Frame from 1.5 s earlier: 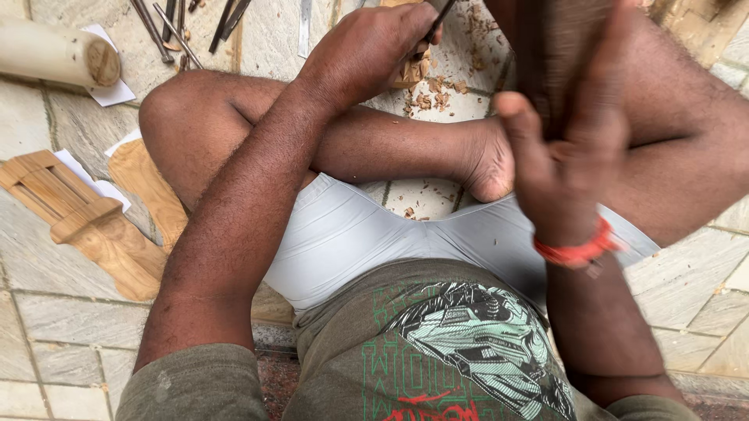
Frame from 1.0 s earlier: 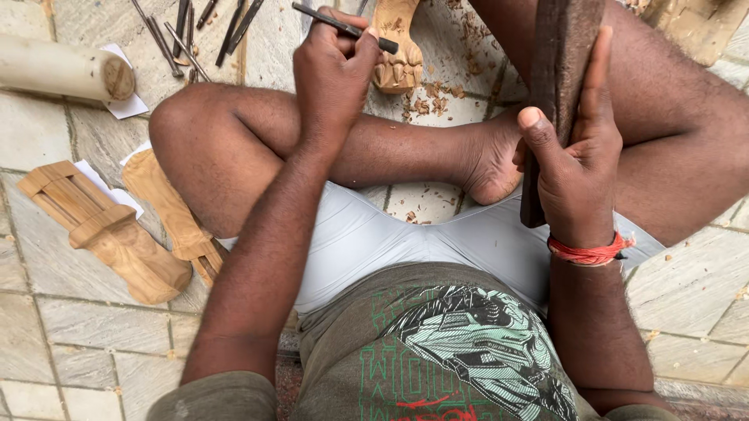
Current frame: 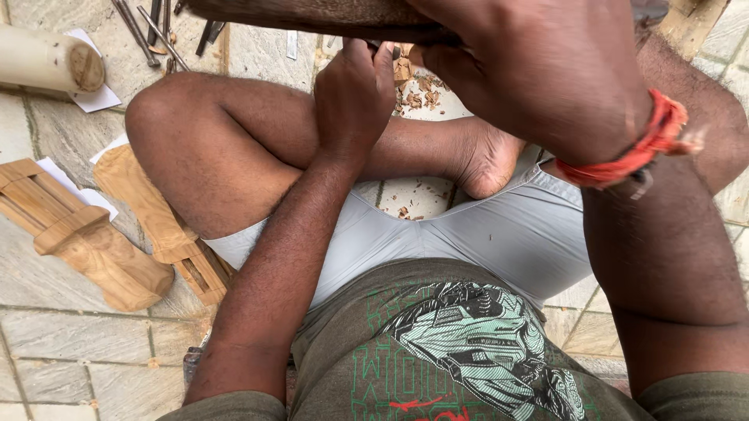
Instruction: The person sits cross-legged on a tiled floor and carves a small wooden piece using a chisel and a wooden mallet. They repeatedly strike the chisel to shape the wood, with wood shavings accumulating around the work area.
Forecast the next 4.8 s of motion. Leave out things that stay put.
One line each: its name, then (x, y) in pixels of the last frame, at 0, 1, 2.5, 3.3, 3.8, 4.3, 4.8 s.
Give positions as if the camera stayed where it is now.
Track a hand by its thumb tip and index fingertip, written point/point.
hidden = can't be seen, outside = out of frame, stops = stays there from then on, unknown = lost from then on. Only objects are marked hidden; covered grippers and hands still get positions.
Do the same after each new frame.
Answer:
dark wooden mallet: (374, 16) (443, 56) (592, 63) (520, 43) (491, 38) (629, 60) (633, 77)
dark steel chisel: (377, 46) hidden (397, 30) (396, 24) (396, 21) (343, 45) (361, 34)
left hand: (386, 48)/(368, 51) (397, 84)/(383, 76) (397, 36)/(403, 25) unknown
right hand: (451, 52)/(437, 13) (482, 88)/(464, 28) (582, 44)/(592, 0) (493, 89)/(541, 2) (472, 106)/(510, 14) (598, 98)/(656, 27) (622, 80)/(656, 18)

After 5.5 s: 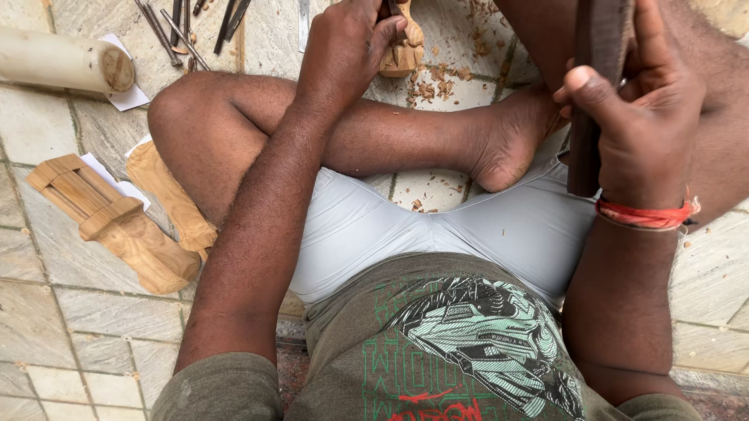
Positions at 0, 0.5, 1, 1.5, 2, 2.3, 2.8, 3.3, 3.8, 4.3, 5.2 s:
dark wooden mallet: (600, 53) (562, 47) (506, 25) (502, 19) (484, 8) (462, 12) (461, 16) (513, 20) (515, 24) (490, 23) (533, 32)
dark steel chisel: (392, 12) (379, 23) (375, 21) (378, 20) (382, 19) (384, 18) (387, 15) hidden hidden hidden hidden
left hand: (401, 23)/(384, 5) (386, 20)/(371, 17) (389, 20)/(378, 15) (388, 21)/(379, 16) (391, 27)/(377, 18) (391, 30)/(375, 14) (391, 31)/outside (390, 24)/(375, 5) (393, 27)/(373, 4) (400, 29)/(382, 13) (403, 26)/(387, 9)
right hand: (570, 72)/outside (519, 90)/(561, 0) (491, 73)/(495, 12) (487, 53)/(489, 4) (492, 41)/(489, 6) (489, 51)/(482, 15) (493, 64)/(489, 26) (505, 71)/(503, 32) (507, 69)/(504, 28) (509, 62)/(505, 20) (528, 75)/(530, 31)

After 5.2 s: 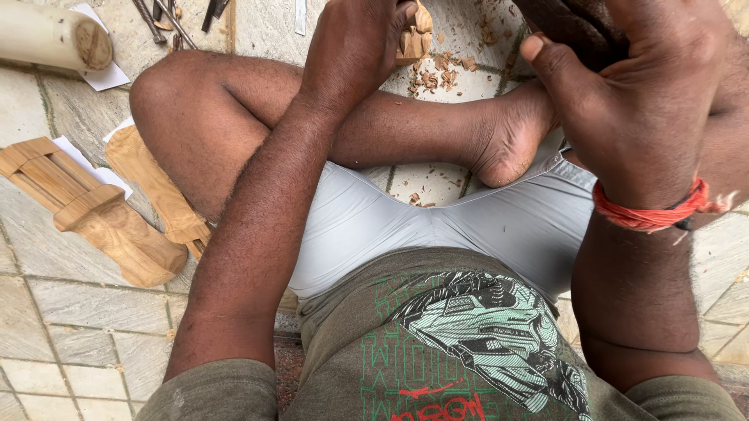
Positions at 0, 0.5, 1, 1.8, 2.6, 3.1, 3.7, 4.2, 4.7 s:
dark wooden mallet: (571, 28) (526, 25) (575, 45) (546, 46) (582, 45) (568, 41) (511, 27) (538, 34) (497, 21)
left hand: (413, 11)/outside (414, 19)/outside (413, 10)/outside (409, 18)/outside (392, 9)/outside (405, 7)/outside (401, 14)/outside (400, 10)/outside (398, 19)/outside
right hand: (559, 74)/(570, 28) (550, 73)/(563, 21) (548, 83)/(592, 5) (534, 92)/(586, 8) (540, 97)/(622, 15) (531, 95)/(615, 7) (524, 100)/(566, 13) (526, 95)/(593, 11) (525, 97)/(550, 6)

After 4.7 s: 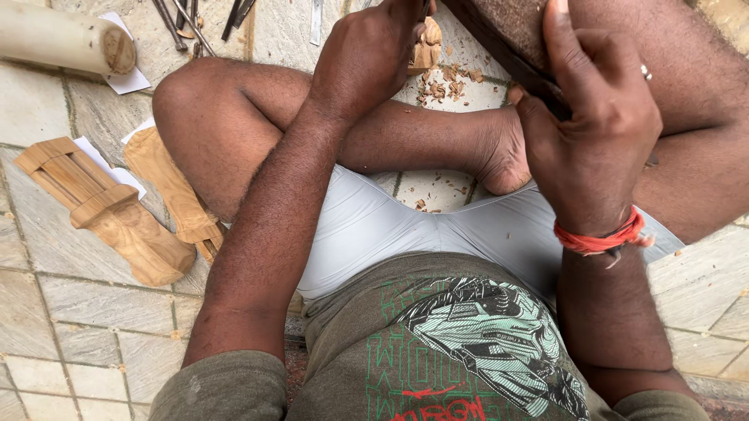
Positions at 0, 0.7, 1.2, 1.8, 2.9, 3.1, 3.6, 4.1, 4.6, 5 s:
dark wooden mallet: (509, 37) (564, 46) (546, 49) (516, 44) (564, 48) (551, 46) (536, 47) (494, 38) (502, 38) (473, 36)
dark steel chisel: (425, 8) (381, 4) hidden hidden hidden hidden hidden hidden (386, 8) (385, 16)
left hand: (413, 33)/outside (390, 12)/(377, 1) (405, 21)/(390, 10) (398, 28)/outside (392, 4)/(379, 0) (397, 15)/(388, 1) (394, 23)/(391, 4) (394, 25)/outside (394, 19)/outside (392, 35)/(378, 0)
right hand: (533, 109)/(560, 26) (539, 101)/(608, 18) (529, 97)/(582, 5) (527, 100)/(551, 19) (535, 103)/(608, 17) (529, 105)/(592, 22) (519, 105)/(581, 20) (513, 98)/(544, 16) (513, 97)/(537, 14) (509, 102)/(534, 20)

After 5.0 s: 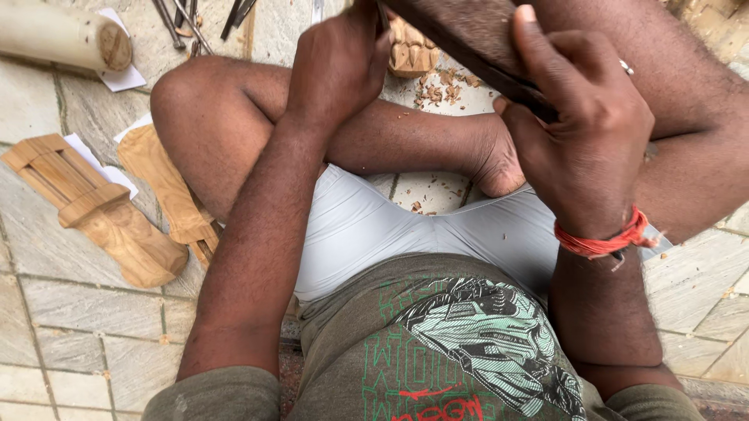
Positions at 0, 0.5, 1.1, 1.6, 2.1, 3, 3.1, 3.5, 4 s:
dark wooden mallet: (474, 41) (613, 72) (578, 61) (513, 37) (523, 37) (526, 38) (543, 42) (538, 41) (574, 53)
dark steel chisel: (383, 19) (419, 17) (425, 23) (426, 18) (432, 19) hidden hidden hidden hidden
left hand: (389, 38)/(376, 3) (424, 20)/(408, 9) (429, 25)/(412, 15) (436, 29)/(416, 15) (440, 34)/(423, 9) (444, 29)/(425, 9) (443, 30)/(425, 13) (443, 31)/(431, 6) (437, 22)/(420, 16)
right hand: (508, 107)/(535, 27) (573, 104)/(646, 27) (535, 107)/(611, 13) (552, 99)/(550, 35) (554, 94)/(559, 33) (554, 93)/(566, 31) (558, 91)/(568, 29) (557, 100)/(566, 26) (566, 103)/(595, 25)

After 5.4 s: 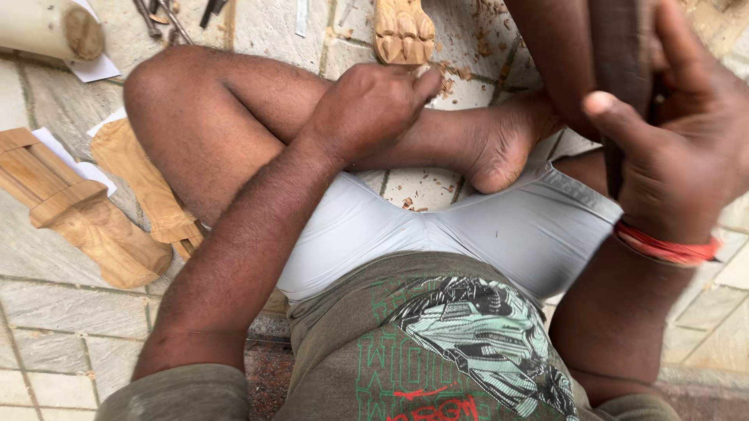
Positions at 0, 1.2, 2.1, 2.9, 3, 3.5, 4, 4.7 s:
dark wooden mallet: (620, 58) (694, 43) (697, 25) (535, 3) outside (513, 14) (525, 9) (506, 11)
dark steel chisel: (419, 72) (267, 21) (267, 21) hidden hidden hidden hidden hidden
thin steel chisel: hidden outside outside (439, 2) stops
left hand: (410, 82)/(422, 70) (352, 3)/outside outside (438, 2)/outside (436, 2)/outside (443, 9)/outside (444, 6)/outside (440, 13)/(442, 3)
right hand: (588, 109)/(658, 15) (663, 83)/(682, 32) (653, 77)/outside (556, 54)/outside (557, 50)/outside (535, 50)/outside (551, 45)/outside (550, 46)/outside

